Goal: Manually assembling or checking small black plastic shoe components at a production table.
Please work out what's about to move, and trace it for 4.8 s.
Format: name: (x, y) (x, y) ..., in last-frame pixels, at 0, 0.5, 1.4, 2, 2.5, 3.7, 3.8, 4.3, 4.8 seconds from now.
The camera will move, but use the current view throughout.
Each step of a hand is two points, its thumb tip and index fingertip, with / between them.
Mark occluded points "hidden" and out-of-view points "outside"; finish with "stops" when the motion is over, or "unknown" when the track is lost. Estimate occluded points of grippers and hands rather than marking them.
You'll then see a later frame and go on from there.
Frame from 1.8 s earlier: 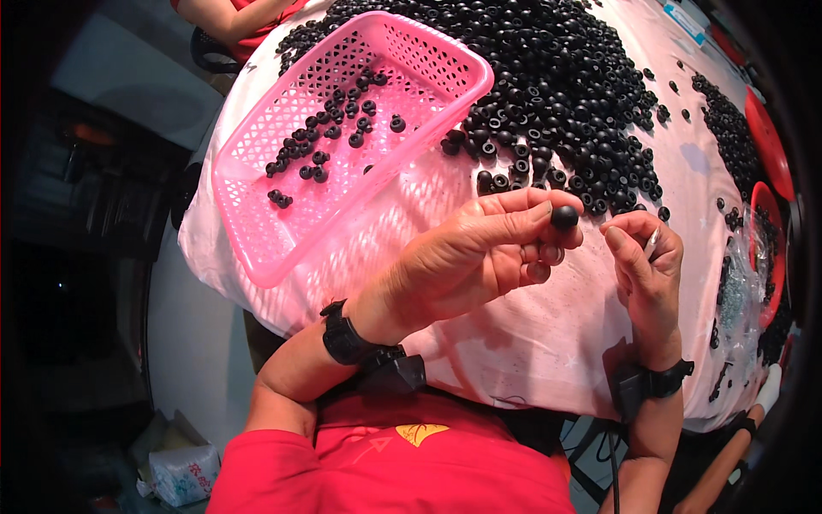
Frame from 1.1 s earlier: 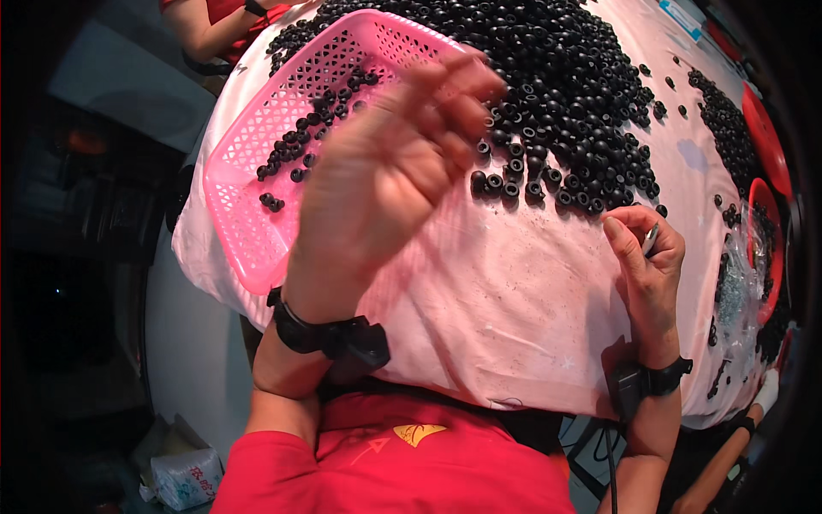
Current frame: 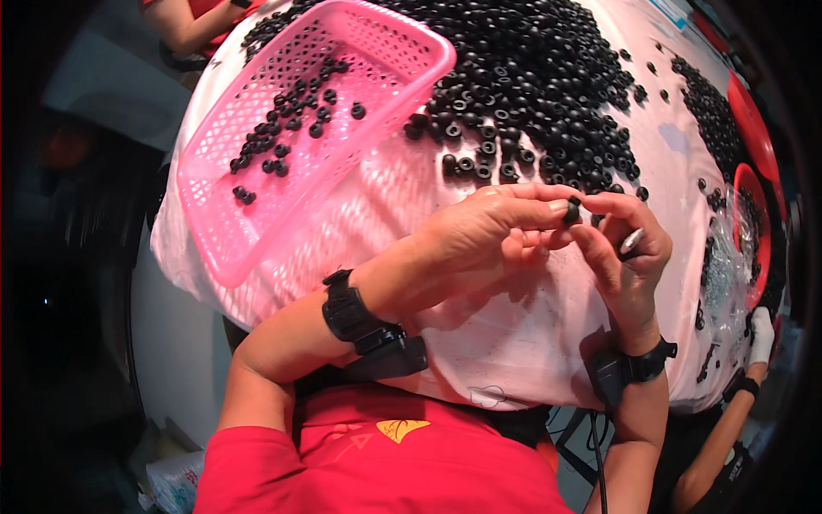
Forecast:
black domed plastic cap: (572, 211) (570, 224) (566, 227) (568, 230) (568, 231) (569, 222) stops
small metal trimming knife: (631, 242) (623, 248) (598, 241) (590, 240) (589, 240) (618, 249) (624, 250) (627, 254) (626, 257)
left hand: (559, 208)/(577, 200) (561, 215)/(576, 212) (556, 216)/(573, 219) (558, 218)/(575, 221) (555, 219)/(570, 221) (553, 206)/(570, 208) stops
right hand: (578, 228)/(589, 202) (570, 240)/(576, 211) (550, 258)/(579, 248) (546, 261)/(579, 245) (545, 260)/(577, 246) (564, 242)/(586, 222) (569, 241)/(585, 214) (569, 247)/(580, 212) (564, 251)/(586, 237)

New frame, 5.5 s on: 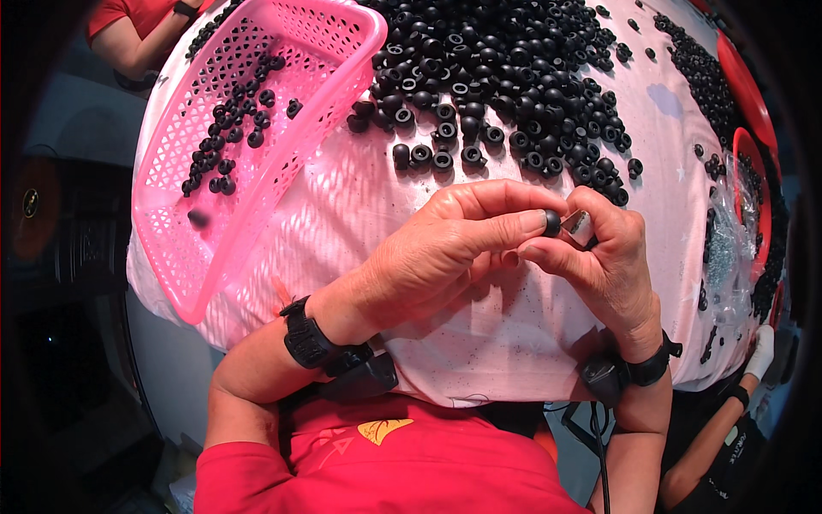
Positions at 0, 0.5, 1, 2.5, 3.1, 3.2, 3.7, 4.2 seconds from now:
small metal trimming knife: (578, 226) (577, 227) (571, 236) (626, 218) (609, 246) (608, 251) (623, 241) (617, 269)
left hand: (535, 220)/(560, 207) (534, 215)/(556, 202) (535, 214)/(558, 207) (536, 211)/(553, 230) (548, 222)/(560, 215) (551, 226)/(564, 219) (538, 204)/(562, 208) (536, 212)/(557, 220)
right hand: (525, 257)/(559, 231) (524, 258)/(554, 227) (521, 258)/(548, 234) (565, 219)/(565, 211) (549, 242)/(558, 207) (550, 245)/(556, 211) (549, 238)/(563, 204) (547, 238)/(562, 208)

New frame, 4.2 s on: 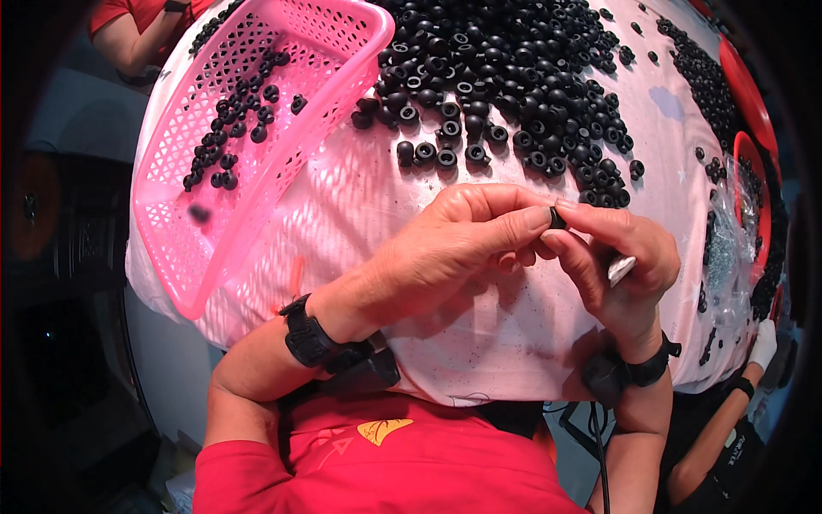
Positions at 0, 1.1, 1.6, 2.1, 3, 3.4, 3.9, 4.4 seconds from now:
black domed plastic cap: (477, 153) (477, 153) (477, 153) (502, 169) (553, 207) (549, 222) (546, 204) (553, 216)
small metal trimming knife: (620, 269) (634, 225) (624, 213) (614, 215) (617, 240) (626, 228) (607, 229) (584, 226)
left hand: (540, 211)/(561, 220) (549, 230)/(562, 238) (146, 83)/(197, 45) (486, 172)/(502, 146) (540, 193)/(557, 192) (541, 212)/(559, 210) (530, 193)/(553, 191) (538, 204)/(562, 194)
right hand: (551, 237)/(566, 207) (573, 223)/(573, 221) (577, 187)/(581, 192) (571, 192)/(576, 191) (551, 232)/(567, 192) (556, 229)/(561, 208) (549, 239)/(577, 236) (528, 253)/(567, 230)

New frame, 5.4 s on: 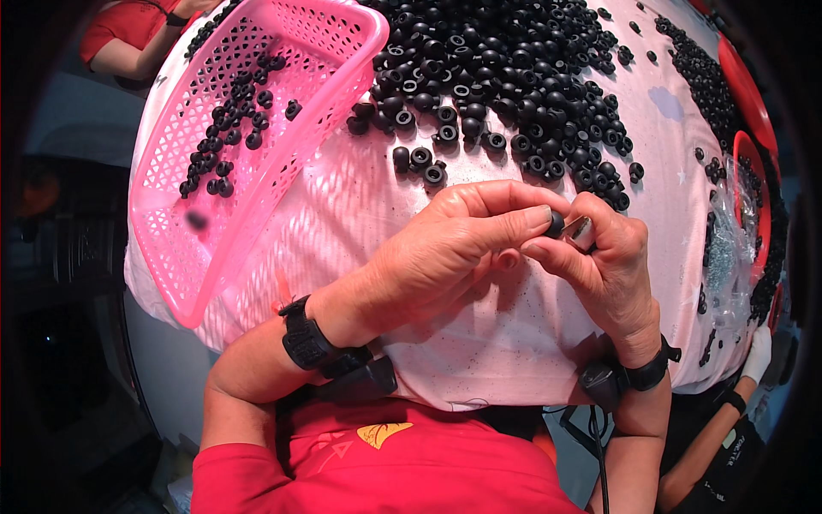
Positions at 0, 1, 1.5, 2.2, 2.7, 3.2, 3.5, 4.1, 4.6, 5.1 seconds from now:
small metal trimming knife: (579, 231) (581, 231) (612, 240) (621, 245) (608, 282) (589, 229) (582, 231) stops
right hand: (527, 256)/(558, 233) (526, 258)/(565, 231) (542, 242)/(573, 215) (551, 242)/(566, 201) (561, 241)/(560, 214) (533, 254)/(566, 237) stops

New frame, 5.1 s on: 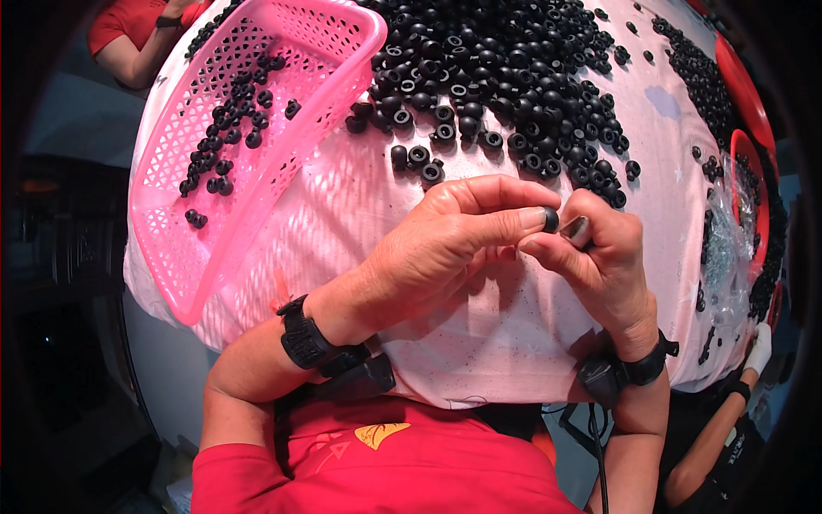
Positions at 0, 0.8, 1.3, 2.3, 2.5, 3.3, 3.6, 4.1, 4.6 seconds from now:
small metal trimming knife: (575, 231) (627, 227) (610, 240) (625, 241) (618, 247) (624, 263) (617, 266) (622, 259) (625, 219)
left hand: (534, 216)/(553, 201) (535, 201)/(553, 215) (540, 209)/(560, 207) (542, 203)/(564, 205) (540, 209)/(557, 213) (536, 209)/(560, 209) (538, 210)/(559, 213) (535, 201)/(560, 212) (544, 219)/(551, 239)
right hand: (527, 253)/(556, 233) (567, 216)/(563, 202) (552, 239)/(557, 201) (554, 235)/(567, 197) (548, 238)/(562, 198) (555, 242)/(568, 213) (546, 237)/(562, 205) (555, 236)/(570, 225) (563, 227)/(559, 216)

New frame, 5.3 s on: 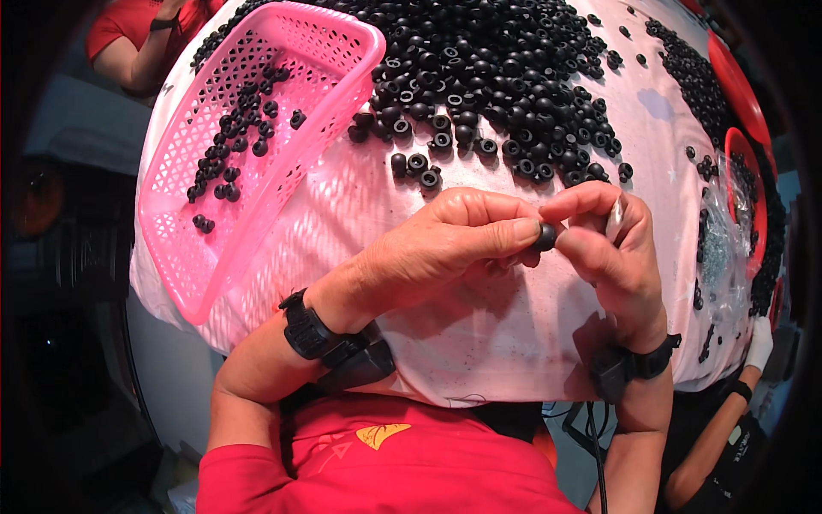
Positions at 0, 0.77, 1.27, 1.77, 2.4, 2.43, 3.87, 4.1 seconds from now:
black domed plastic cap: (545, 236) (558, 245) (544, 207) (542, 214) stops
small metal trimming knife: (615, 217) (627, 194) (612, 223) (609, 238) (596, 236) (592, 236) (600, 265) (585, 289)
left hand: (539, 227)/(555, 244) (552, 249)/(574, 249) (529, 205)/(546, 197) (523, 210)/(543, 201) (526, 214)/(549, 200) (526, 215)/(549, 202) (531, 214)/(544, 204) (532, 207)/(546, 199)
right hand: (562, 229)/(550, 214) (587, 177)/(575, 187) (542, 225)/(557, 197) (540, 234)/(551, 199) (529, 247)/(560, 235) (525, 248)/(559, 236) (536, 240)/(551, 203) (545, 243)/(555, 211)

